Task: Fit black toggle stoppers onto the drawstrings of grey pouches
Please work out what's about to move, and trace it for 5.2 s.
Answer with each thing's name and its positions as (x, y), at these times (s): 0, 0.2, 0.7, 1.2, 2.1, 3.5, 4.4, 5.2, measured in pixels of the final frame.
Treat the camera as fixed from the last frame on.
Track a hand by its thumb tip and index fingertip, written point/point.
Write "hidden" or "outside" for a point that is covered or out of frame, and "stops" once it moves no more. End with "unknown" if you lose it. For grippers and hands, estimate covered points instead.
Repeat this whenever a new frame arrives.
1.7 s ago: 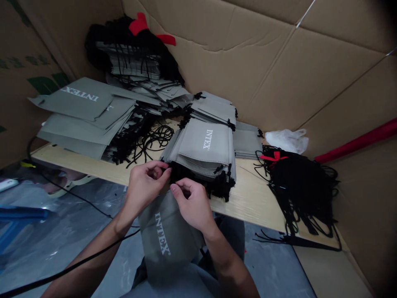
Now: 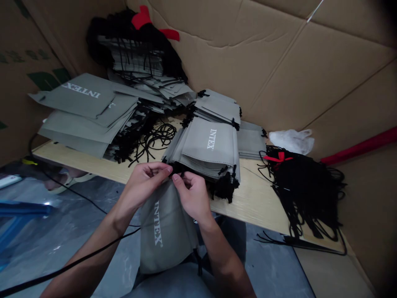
grey INTEX drawstring pouch: (166, 225) (166, 226) (167, 229) (168, 227) (171, 238) (164, 234) (159, 233) (152, 250)
left hand: (175, 171)/(172, 173) (176, 172)/(173, 172) (177, 174)/(173, 171) (176, 175)/(173, 170) (171, 171)/(166, 168) (169, 177)/(167, 178) (168, 175)/(165, 178) (160, 158)/(161, 168)
right hand: (172, 175)/(174, 186) (172, 175)/(174, 187) (172, 175)/(175, 186) (172, 175)/(173, 183) (173, 186)/(172, 193) (167, 181)/(163, 187) (166, 178)/(163, 185) (169, 201)/(170, 207)

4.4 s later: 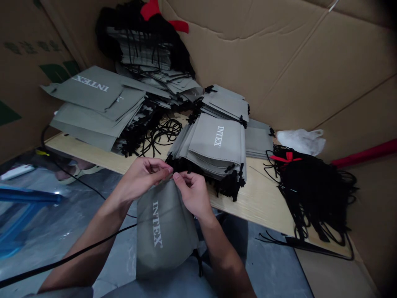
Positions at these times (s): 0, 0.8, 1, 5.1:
grey INTEX drawstring pouch: (165, 227) (158, 243) (169, 238) (276, 154)
left hand: (175, 170)/(171, 174) (167, 154)/(168, 164) (170, 138)/(170, 152) (281, 79)/(260, 108)
right hand: (172, 173)/(168, 180) (175, 196)/(176, 202) (199, 193)/(194, 203) (260, 123)/(264, 122)

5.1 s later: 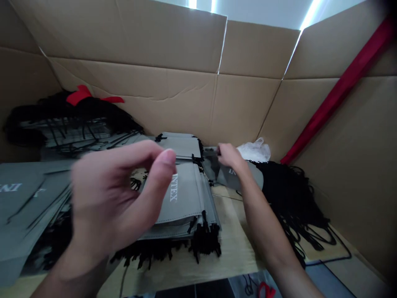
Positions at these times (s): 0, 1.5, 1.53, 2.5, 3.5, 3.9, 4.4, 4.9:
grey INTEX drawstring pouch: (239, 176) hidden hidden hidden hidden hidden (213, 222) hidden
grey drawstring pouch: (211, 164) (199, 214) (199, 214) (195, 223) (190, 227) (185, 235) (173, 256) (189, 227)
left hand: (175, 155)/(174, 179) (203, 182)/(204, 171) (201, 182)/(204, 164) (194, 181)/(206, 188) (193, 182)/(204, 187) (187, 188)/(192, 190) (186, 182)/(191, 181) (193, 182)/(198, 188)
right hand: (213, 154)/(216, 151) (216, 168)/(212, 173) (216, 168)/(213, 173) (210, 177)/(207, 182) (212, 177)/(207, 180) (207, 182)/(202, 185) (204, 180)/(200, 177) (209, 177)/(202, 181)

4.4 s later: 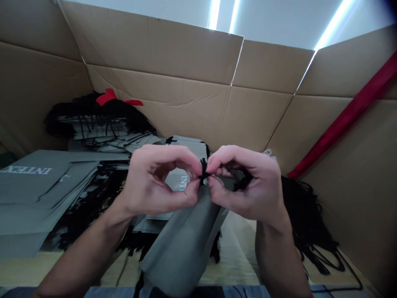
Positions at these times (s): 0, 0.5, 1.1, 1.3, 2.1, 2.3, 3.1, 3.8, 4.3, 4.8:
grey INTEX drawstring pouch: (218, 219) hidden hidden hidden (214, 220) (217, 215) (215, 215) (227, 221) (244, 237) (238, 238)
grey drawstring pouch: (181, 244) (196, 222) (197, 219) (197, 219) (183, 229) (185, 224) (180, 220) (194, 219) (195, 217) (193, 223)
left hand: (196, 182)/(202, 181) (203, 182)/(207, 188) (202, 176)/(209, 179) (203, 176)/(205, 179) (196, 178)/(200, 179) (198, 176)/(204, 176) (203, 174)/(207, 169) (213, 178)/(216, 168) (212, 183)/(222, 187) (208, 190)/(213, 197)
right hand: (213, 182)/(210, 178) (217, 180)/(211, 182) (215, 175)/(213, 172) (218, 174)/(211, 175) (212, 179)/(212, 175) (211, 176)/(211, 170) (215, 174)/(215, 171) (213, 169)/(217, 168) (211, 186)/(208, 168) (208, 196)/(215, 186)

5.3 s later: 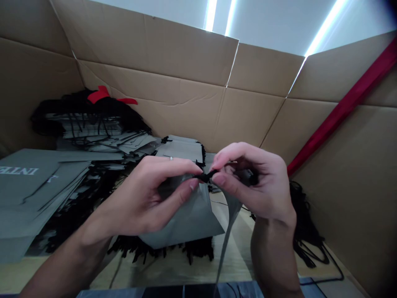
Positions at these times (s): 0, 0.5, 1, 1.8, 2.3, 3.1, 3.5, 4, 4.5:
grey INTEX drawstring pouch: (230, 222) (220, 224) (217, 225) (229, 215) (224, 224) (215, 220) (221, 214) (224, 217) (220, 226)
grey drawstring pouch: (185, 219) (187, 219) (187, 221) (182, 230) (176, 237) (173, 233) (172, 233) (185, 227) (188, 224)
left hand: (197, 183)/(204, 183) (198, 184)/(194, 198) (200, 186)/(195, 203) (196, 175)/(190, 196) (210, 182)/(210, 175) (196, 179)/(189, 198) (204, 182)/(200, 191) (198, 178)/(202, 185) (199, 186)/(203, 183)
right hand: (208, 186)/(214, 172) (196, 198)/(204, 179) (202, 197)/(211, 189) (208, 189)/(217, 160) (206, 183)/(219, 166) (203, 181)/(209, 176) (203, 183)/(205, 173) (198, 183)/(202, 178) (194, 191)/(200, 185)

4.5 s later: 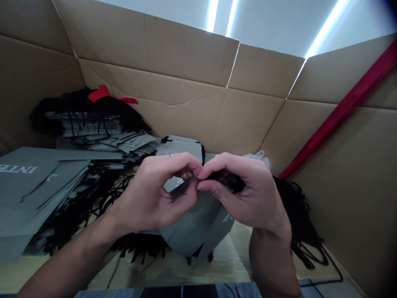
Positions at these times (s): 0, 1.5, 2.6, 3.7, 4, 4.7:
grey INTEX drawstring pouch: (220, 225) (223, 225) (224, 224) (232, 235) (224, 227) (225, 231)
grey drawstring pouch: (187, 223) (166, 252) (175, 241) (167, 225) (170, 213) (172, 216)
left hand: (199, 186)/(203, 182) (199, 180)/(194, 196) (206, 169)/(207, 160) (201, 162)/(201, 159) (204, 165)/(205, 164) (205, 173)/(212, 175)
right hand: (194, 190)/(200, 184) (195, 202)/(200, 174) (209, 166)/(205, 158) (231, 169)/(206, 154) (221, 176)/(214, 137) (223, 187)/(199, 145)

